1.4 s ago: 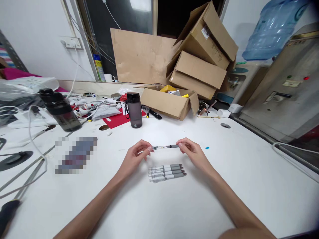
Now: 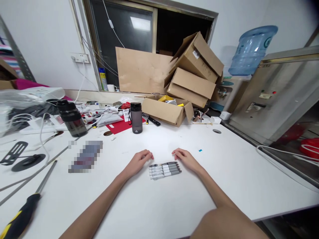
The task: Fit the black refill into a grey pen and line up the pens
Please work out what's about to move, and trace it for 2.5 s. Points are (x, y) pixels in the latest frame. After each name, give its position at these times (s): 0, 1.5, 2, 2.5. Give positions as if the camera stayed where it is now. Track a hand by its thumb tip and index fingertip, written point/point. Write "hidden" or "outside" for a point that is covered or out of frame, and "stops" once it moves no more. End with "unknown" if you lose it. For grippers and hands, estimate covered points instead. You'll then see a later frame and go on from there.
grey pen with black refill: (164, 164) (164, 145) stops
bunch of four grey and white pens: (165, 171) (164, 150) stops
left hand: (152, 153)/(153, 161) (154, 135)/(156, 134) (156, 137)/(159, 137) (147, 147)/(148, 146)
right hand: (175, 151)/(173, 156) (172, 134)/(169, 135) (168, 136)/(165, 137) (182, 147)/(178, 147)

